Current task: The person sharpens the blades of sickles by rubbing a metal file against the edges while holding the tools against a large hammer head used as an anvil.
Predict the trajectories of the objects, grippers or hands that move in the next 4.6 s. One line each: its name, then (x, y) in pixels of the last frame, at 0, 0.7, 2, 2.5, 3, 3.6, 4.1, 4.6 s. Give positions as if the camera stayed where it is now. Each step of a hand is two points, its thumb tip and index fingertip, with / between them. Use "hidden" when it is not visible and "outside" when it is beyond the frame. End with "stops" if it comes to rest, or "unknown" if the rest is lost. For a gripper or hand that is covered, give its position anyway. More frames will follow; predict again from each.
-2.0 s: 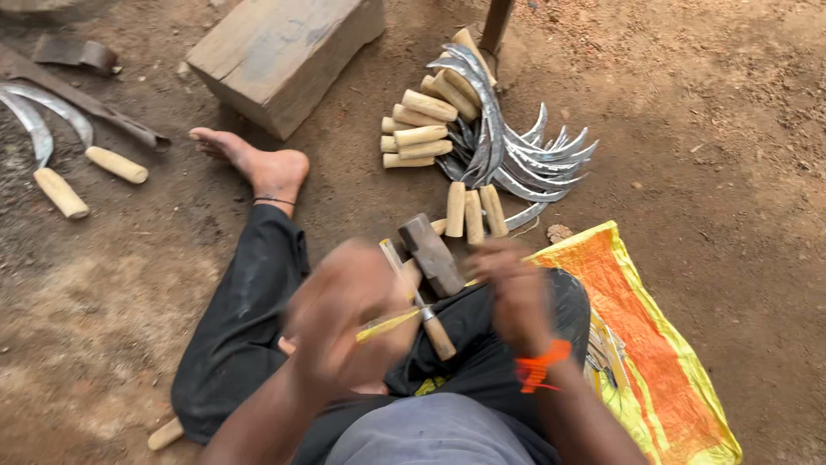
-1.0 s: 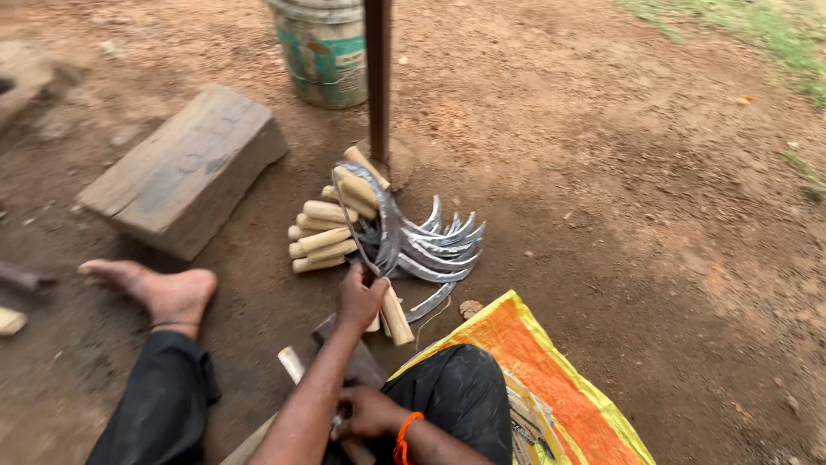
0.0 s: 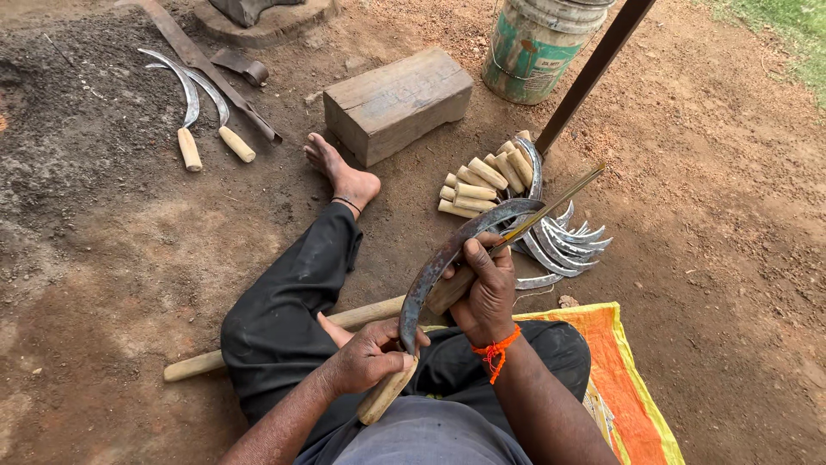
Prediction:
curved sickle with wooden handle: (431, 267) (429, 270) (402, 324) (404, 325) (406, 324) (407, 315) (408, 323) (410, 324)
metal file with dark handle: (510, 238) (526, 285) (460, 316) (425, 320) (404, 305) (430, 278) (434, 327) (424, 320)
left hand: (405, 361)/(422, 345) (401, 350)/(423, 331) (410, 319)/(391, 319) (412, 319)/(394, 319) (415, 319)/(399, 320) (410, 319)/(399, 314) (416, 317)/(398, 319) (417, 322)/(401, 322)
right hand: (475, 244)/(478, 239) (504, 299)/(501, 290) (486, 367)/(484, 332) (458, 358)/(451, 333) (434, 345)/(426, 318) (452, 334)/(452, 301) (469, 368)/(465, 339) (452, 360)/(444, 331)

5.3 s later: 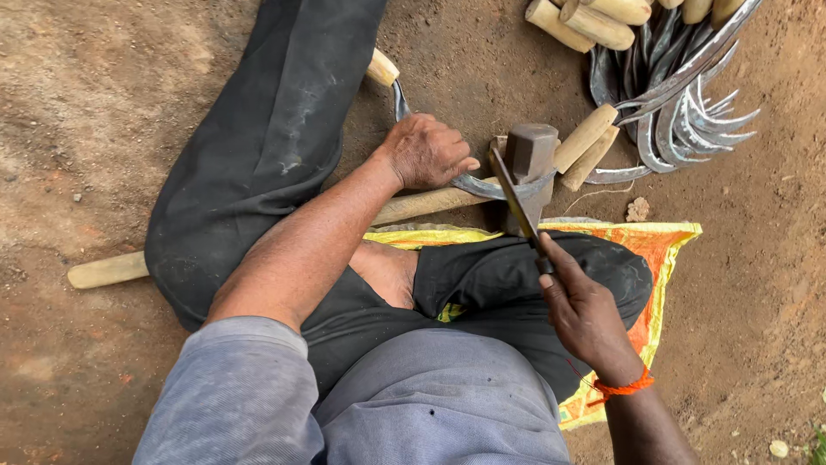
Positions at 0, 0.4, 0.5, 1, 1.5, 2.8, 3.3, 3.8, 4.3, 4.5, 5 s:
metal file with dark handle: (523, 217) (516, 222) (496, 189) (487, 167) (496, 194) (508, 228) (497, 198) (486, 177) (491, 192) (494, 195) (476, 162)
right hand: (548, 280)/(552, 237) (531, 273)/(530, 228) (519, 256)/(518, 214) (506, 240)/(509, 196) (514, 256)/(516, 210) (511, 271)/(513, 228) (511, 264)/(513, 221) (506, 249)/(510, 208) (505, 253)/(510, 210) (506, 259)/(509, 217) (496, 239)/(500, 198)

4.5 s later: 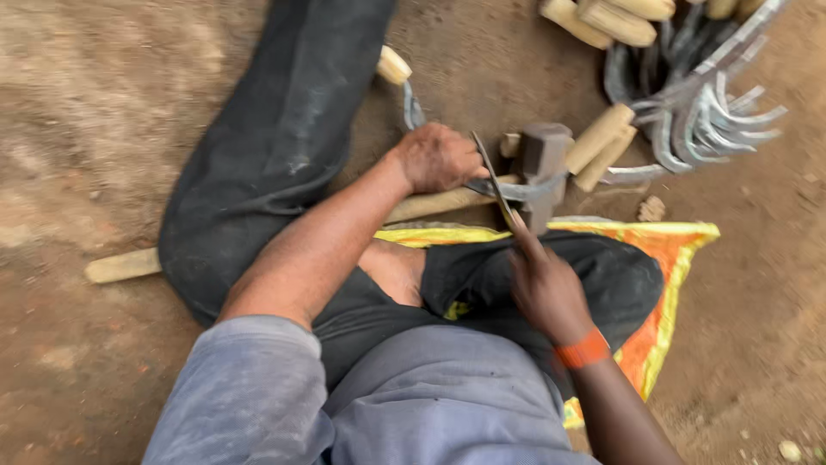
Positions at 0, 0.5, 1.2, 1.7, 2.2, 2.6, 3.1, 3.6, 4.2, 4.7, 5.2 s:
metal file with dark handle: (502, 200) (485, 167) (503, 210) (480, 164) (487, 183) (485, 178) (502, 223) (553, 190) (510, 231) (508, 176) (511, 234)
right hand: (513, 264)/(517, 222) (503, 245)/(508, 204) (510, 266)/(513, 226) (498, 242)/(504, 201) (502, 252)/(507, 209) (498, 248)/(504, 205) (506, 266)/(511, 225) (545, 258)/(559, 210) (519, 286)/(522, 242) (517, 237)/(522, 196) (526, 291)/(531, 248)

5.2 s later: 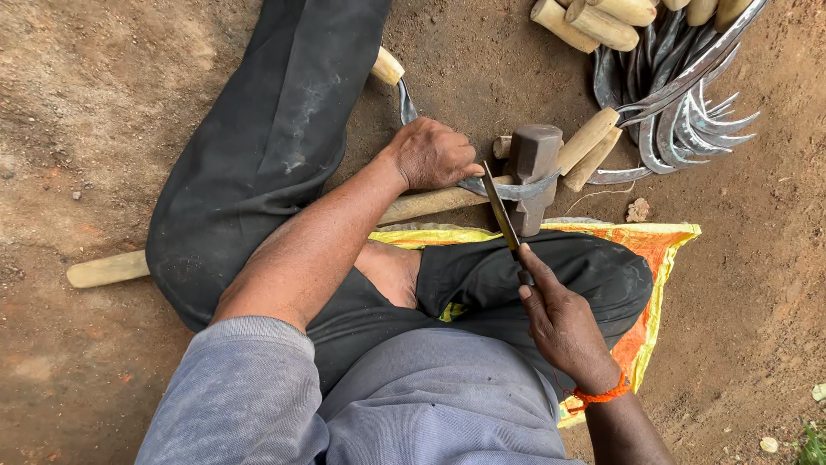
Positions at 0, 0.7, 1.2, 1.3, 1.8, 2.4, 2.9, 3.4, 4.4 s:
metal file with dark handle: (508, 232) (539, 193) (540, 239) (560, 227) (488, 207) (503, 184) (473, 179) (488, 216) (495, 225)
left hand: (481, 172)/(453, 161) (466, 191)/(450, 158) (489, 185)/(466, 154) (479, 161)/(460, 139) (461, 154)/(436, 144) (458, 157)/(433, 147) (459, 157)/(434, 149) (459, 151)/(434, 143) (460, 159)/(432, 149)
right hand: (524, 290)/(528, 247) (530, 252)/(557, 206) (547, 302)/(574, 248) (551, 298)/(578, 245) (504, 262)/(511, 212) (509, 234)/(514, 190) (488, 240)/(493, 195) (491, 251)/(494, 208) (505, 262)/(506, 217)

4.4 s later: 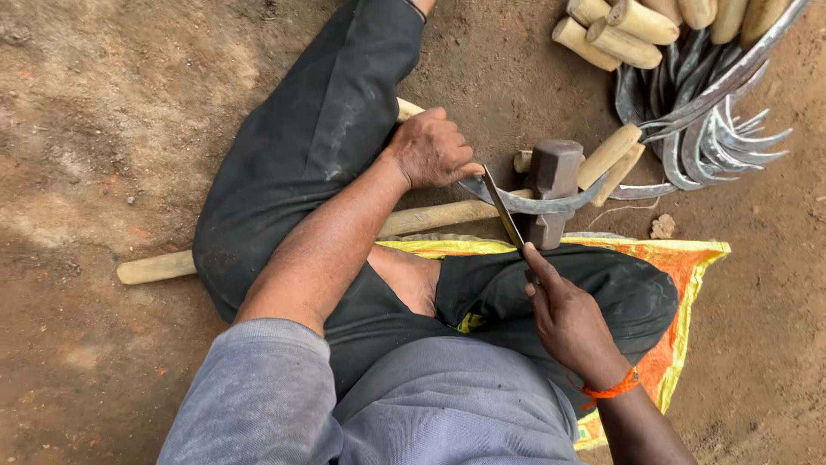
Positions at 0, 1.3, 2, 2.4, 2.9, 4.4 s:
metal file with dark handle: (512, 232) (501, 200) (541, 171) (536, 242) (522, 225) (494, 159)
right hand: (522, 270)/(524, 224) (505, 254)/(510, 213) (531, 248)/(552, 198) (541, 295)/(556, 246) (531, 274)/(536, 227) (504, 235)/(511, 192)

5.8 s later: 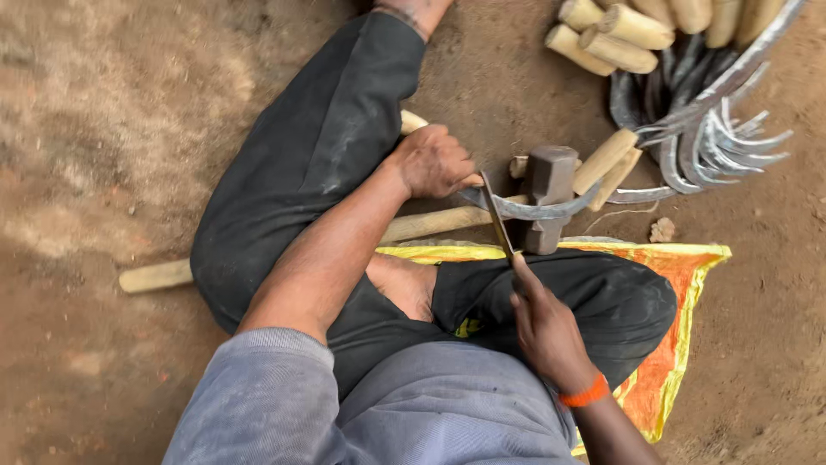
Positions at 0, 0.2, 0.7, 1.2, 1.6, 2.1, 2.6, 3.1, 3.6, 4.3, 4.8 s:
metal file with dark handle: (505, 239) (485, 176) (492, 195) (499, 226) (519, 180) (503, 235) (480, 174) (512, 223) (488, 181) (511, 227) (493, 193)
right hand: (509, 276)/(514, 233) (500, 252)/(507, 210) (503, 266)/(511, 222) (504, 268)/(511, 225) (520, 243)/(528, 199) (517, 300)/(523, 254) (498, 240)/(506, 197) (528, 274)/(528, 232) (513, 256)/(513, 217) (519, 274)/(520, 232) (507, 264)/(513, 223)

